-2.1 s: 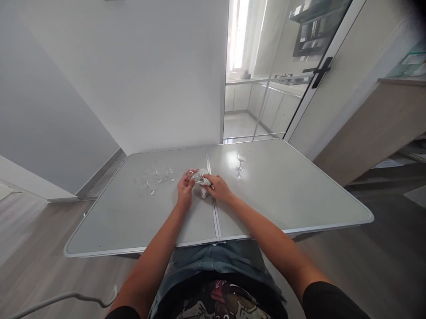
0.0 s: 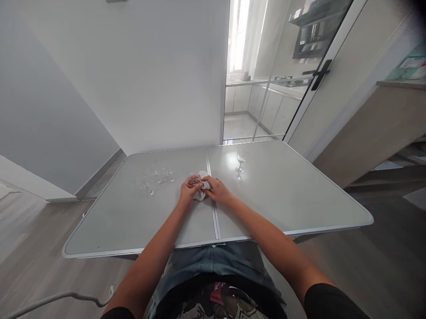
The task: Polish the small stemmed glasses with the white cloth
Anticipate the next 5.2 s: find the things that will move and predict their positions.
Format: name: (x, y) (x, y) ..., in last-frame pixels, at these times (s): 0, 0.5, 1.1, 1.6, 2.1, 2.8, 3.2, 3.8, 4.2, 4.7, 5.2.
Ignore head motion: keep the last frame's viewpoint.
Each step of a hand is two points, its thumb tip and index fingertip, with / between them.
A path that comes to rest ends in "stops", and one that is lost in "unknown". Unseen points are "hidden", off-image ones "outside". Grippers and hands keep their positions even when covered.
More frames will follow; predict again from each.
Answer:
white cloth: (202, 186) (206, 184) (207, 186) (209, 189) (206, 192) (204, 189) (204, 190) (205, 189) (215, 177) (209, 182) (206, 180)
left hand: (203, 184)/(199, 178) (199, 183)/(198, 177) (197, 180)/(198, 175) (199, 185)/(201, 178) (197, 184)/(200, 178) (203, 186)/(205, 177) (203, 185)/(204, 176) (199, 183)/(199, 174) (195, 182)/(192, 172) (199, 181)/(199, 181) (202, 182)/(200, 180)
right hand: (204, 190)/(201, 184) (205, 188)/(203, 182) (206, 187)/(205, 181) (209, 183)/(208, 183) (206, 184)/(205, 185) (204, 188)/(202, 181) (204, 187)/(201, 183) (206, 186)/(203, 184) (218, 171)/(217, 172) (213, 175)/(213, 174) (208, 182)/(204, 173)

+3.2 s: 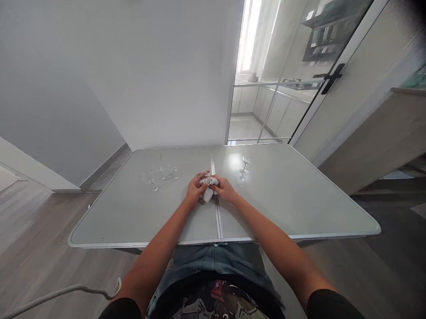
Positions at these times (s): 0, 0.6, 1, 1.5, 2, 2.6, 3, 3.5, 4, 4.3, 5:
white cloth: (208, 189) (209, 188) (219, 176) (214, 181) (211, 179) (212, 177) (212, 178) (212, 181) (212, 184) (212, 181) (209, 184)
small clear stemmed glass: (204, 181) (203, 178) (199, 177) (194, 183) (195, 184) (194, 184) (194, 184) (197, 186) (195, 186) (195, 186) (190, 183)
left hand: (208, 184)/(209, 175) (205, 182)/(204, 173) (200, 180)/(197, 170) (204, 179)/(204, 179) (206, 180)/(205, 178) (207, 181)/(205, 179) (207, 180)/(205, 179) (210, 183)/(208, 181) (209, 184)/(207, 182) (209, 184)/(207, 182) (203, 179)/(202, 177)
right hand: (209, 185)/(206, 182) (210, 184)/(207, 182) (223, 170)/(222, 172) (218, 175)/(217, 173) (213, 181)/(209, 172) (217, 178)/(212, 174) (216, 180)/(211, 174) stops

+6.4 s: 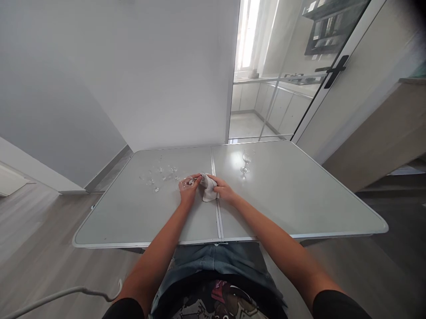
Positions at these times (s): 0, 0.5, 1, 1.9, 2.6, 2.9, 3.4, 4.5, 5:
white cloth: (208, 188) (210, 188) (211, 186) (211, 186) (211, 185) (211, 189) (211, 188) (218, 194) (222, 188)
small clear stemmed glass: (189, 183) (188, 182) (193, 182) (197, 183) (193, 182) (191, 181) (191, 181) (208, 183) (213, 179)
left hand: (202, 178)/(201, 176) (201, 178)/(200, 176) (204, 179)/(203, 177) (209, 181)/(207, 180) (205, 179)/(204, 178) (202, 177)/(201, 177) (203, 178)/(202, 177) (208, 183)/(209, 185) (212, 185)/(210, 176)
right hand: (214, 191)/(205, 176) (215, 191)/(205, 177) (217, 188)/(207, 175) (217, 187)/(208, 176) (216, 187)/(208, 175) (215, 189)/(205, 179) (216, 188)/(207, 178) (208, 184)/(206, 181) (212, 180)/(212, 178)

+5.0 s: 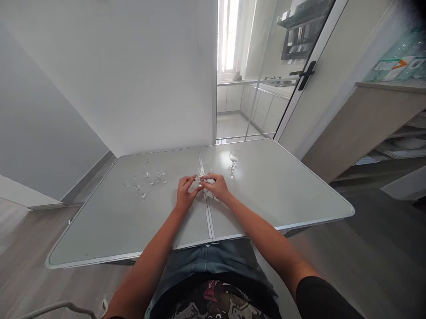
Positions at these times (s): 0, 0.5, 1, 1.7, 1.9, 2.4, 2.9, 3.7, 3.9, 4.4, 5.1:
white cloth: (211, 189) (257, 182) (252, 176) (251, 176) (252, 177) (253, 177) (254, 176) (209, 168) (204, 179) (202, 188) (198, 188)
small clear stemmed glass: (201, 181) (243, 179) (240, 170) (240, 169) (240, 164) stops
small clear stemmed glass: (162, 175) (162, 175) (162, 175) (162, 175) (162, 175) (162, 175) (167, 179) (188, 180) (185, 181) stops
left hand: (201, 187)/(198, 178) (201, 187)/(201, 187) (201, 187)/(201, 189) (201, 187)/(201, 189) (197, 187)/(198, 188) (173, 182)/(161, 181) (170, 179)/(168, 178) (193, 184)/(192, 179) (194, 183)/(191, 180) (187, 180)/(184, 180) (193, 184)/(188, 182)
right hand: (200, 182)/(200, 180) (247, 174)/(249, 172) (243, 165)/(245, 165) (241, 165)/(243, 165) (244, 168)/(249, 168) (246, 171)/(249, 172) (246, 172)/(249, 170) (215, 174)/(213, 159) (208, 174)/(204, 165) (203, 181)/(211, 180) (196, 186)/(202, 168)

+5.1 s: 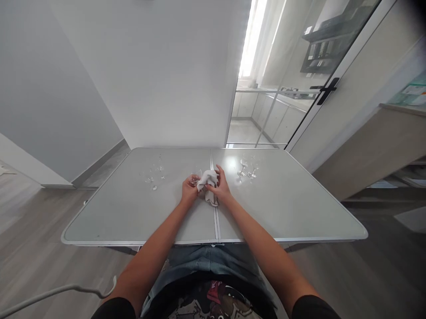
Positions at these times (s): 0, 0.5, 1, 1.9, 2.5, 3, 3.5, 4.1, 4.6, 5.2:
white cloth: (209, 186) (210, 186) (210, 184) (222, 179) (224, 179) (220, 181) (222, 184) (223, 184) (225, 171) (219, 183)
small clear stemmed glass: (196, 178) (193, 179) (181, 176) (198, 177) (204, 180) (192, 176) (190, 176) (192, 178) (199, 180) (196, 176)
left hand: (205, 181)/(199, 179) (203, 180)/(197, 180) (191, 174)/(186, 177) (207, 185)/(201, 180) (213, 189)/(209, 184) (203, 181)/(199, 180) (199, 177)/(195, 177) (200, 176)/(199, 175) (209, 184)/(208, 174) (204, 179)/(203, 180)
right hand: (207, 184)/(215, 168) (213, 178)/(212, 177) (224, 171)/(219, 176) (223, 165)/(222, 169) (224, 163)/(222, 166) (233, 170)/(232, 166) (236, 174)/(230, 170) (226, 175)/(223, 170) (227, 165)/(225, 153) (230, 169)/(235, 172)

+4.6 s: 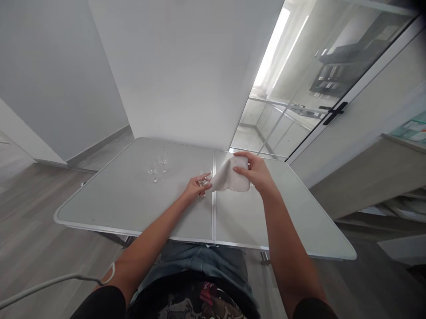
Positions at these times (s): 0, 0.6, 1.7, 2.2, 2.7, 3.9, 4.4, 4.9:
white cloth: (232, 175) (222, 185) (217, 187) (218, 181) (219, 183) (219, 185) (216, 191) (215, 190)
small clear stemmed glass: (202, 179) (200, 174) (209, 186) (208, 184) (210, 186) (209, 185) (208, 188) (208, 189)
left hand: (212, 185)/(212, 174) (207, 179)/(206, 180) (208, 191)/(207, 180) (209, 193)/(208, 180) (213, 193)/(210, 181) (208, 191)/(207, 180) (207, 191)/(207, 181) (209, 195)/(207, 184)
right hand: (235, 169)/(234, 156) (235, 173)/(240, 177) (220, 195)/(222, 187) (225, 194)/(225, 190) (224, 192)/(227, 188) (223, 183)/(227, 185) (221, 195)/(222, 191) (220, 194)/(219, 191)

